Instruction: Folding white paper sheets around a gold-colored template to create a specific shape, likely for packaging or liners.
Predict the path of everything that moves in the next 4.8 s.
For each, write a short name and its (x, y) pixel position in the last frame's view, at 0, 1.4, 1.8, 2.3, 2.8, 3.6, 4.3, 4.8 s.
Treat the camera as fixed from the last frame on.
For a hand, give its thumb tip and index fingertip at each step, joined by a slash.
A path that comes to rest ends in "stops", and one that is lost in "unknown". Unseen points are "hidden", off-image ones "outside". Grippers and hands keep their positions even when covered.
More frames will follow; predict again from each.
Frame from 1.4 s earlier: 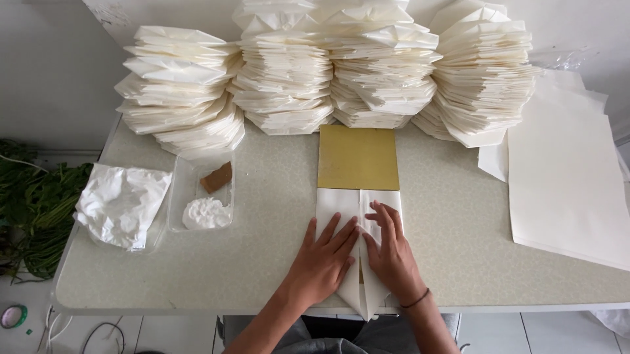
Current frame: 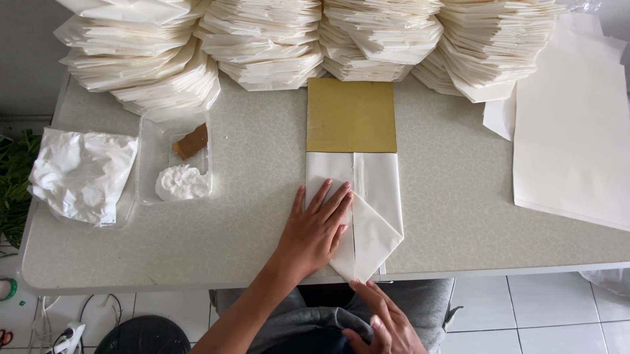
gold rectangular template: (351, 117) (351, 117) (351, 117) (359, 130) stops
left hand: (346, 225)/(351, 193) (351, 301)/(352, 250) (360, 321)/(371, 306) (347, 284)/(354, 275) (355, 281)/(356, 284) (350, 256)/(348, 247) (350, 263)/(355, 265) (357, 277)/(362, 264)
right hand: (347, 327)/(379, 312) (366, 212)/(361, 185) (364, 214)/(361, 186) (365, 237)/(364, 204) stops

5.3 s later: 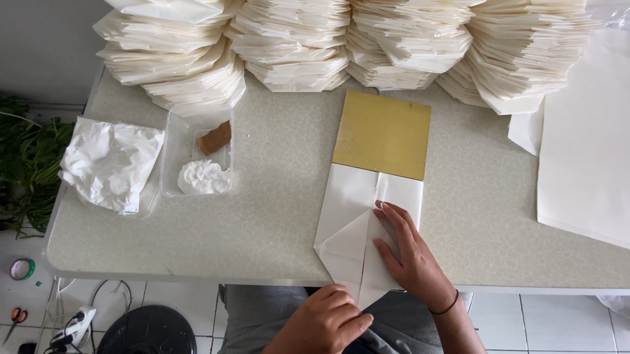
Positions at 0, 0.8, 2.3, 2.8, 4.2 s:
gold rectangular template: (382, 136) (382, 136) (382, 136) (382, 136) (366, 131)
left hand: (366, 312)/(365, 321) (360, 317)/(345, 327) (360, 305)/(362, 316) (358, 306)/(368, 315) (353, 261)/(353, 269)
right hand: (378, 240)/(379, 206) (379, 239)/(379, 206) (376, 238)/(378, 205) (374, 238)/(376, 205) (380, 252)/(385, 221)

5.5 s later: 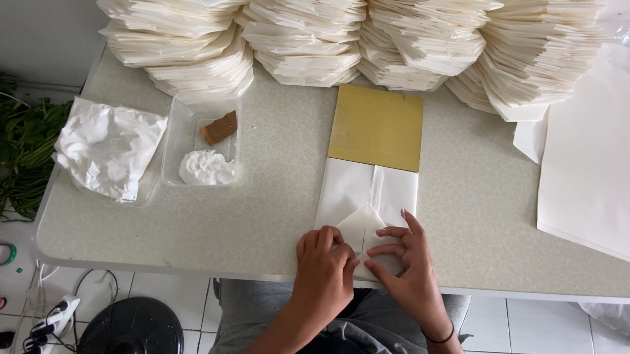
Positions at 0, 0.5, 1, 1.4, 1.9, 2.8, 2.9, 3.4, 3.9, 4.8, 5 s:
gold rectangular template: (376, 129) (379, 128) (379, 128) (380, 126) (380, 126) (380, 126) (380, 126) (380, 126) (380, 126) (393, 127) (381, 125)
left hand: (355, 262)/(349, 264) (353, 255)/(347, 243) (357, 257)/(359, 251) (358, 258)/(365, 256) (358, 255)/(364, 254) (355, 254)/(358, 242) (355, 253)/(357, 240) (357, 258)/(352, 230) (356, 262)/(357, 229) (339, 224)/(354, 227) (351, 233)/(354, 231)
right hand: (367, 265)/(402, 212) (358, 254)/(398, 198) (368, 235)/(384, 185) (369, 229)/(376, 183) (368, 225)/(375, 185) (365, 215)/(376, 173) (368, 212)/(377, 173) (384, 235)/(394, 196) (386, 235)/(395, 197) (389, 237)/(395, 207) (390, 240)/(387, 217)

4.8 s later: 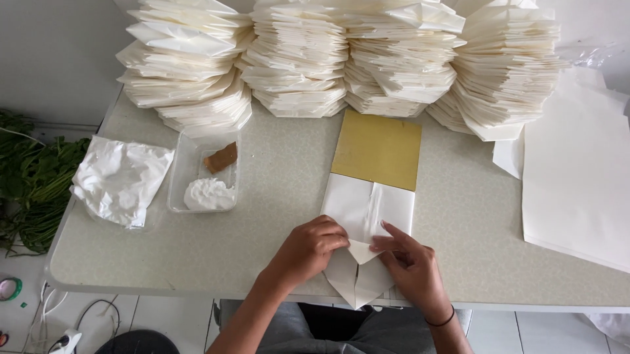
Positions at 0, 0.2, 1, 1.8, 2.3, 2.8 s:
gold rectangular template: (377, 150) (366, 149) (367, 152) (364, 153) stops
left hand: (333, 242)/(347, 245) (344, 250)/(347, 248) (356, 316)/(359, 279) (363, 274)/(358, 267) (361, 268)/(363, 261) (349, 304)/(357, 270)
right hand: (380, 252)/(384, 223) (381, 255)/(376, 233) (371, 314)/(369, 267) (364, 275)/(381, 239) (364, 270)/(366, 232) (359, 310)/(373, 276)

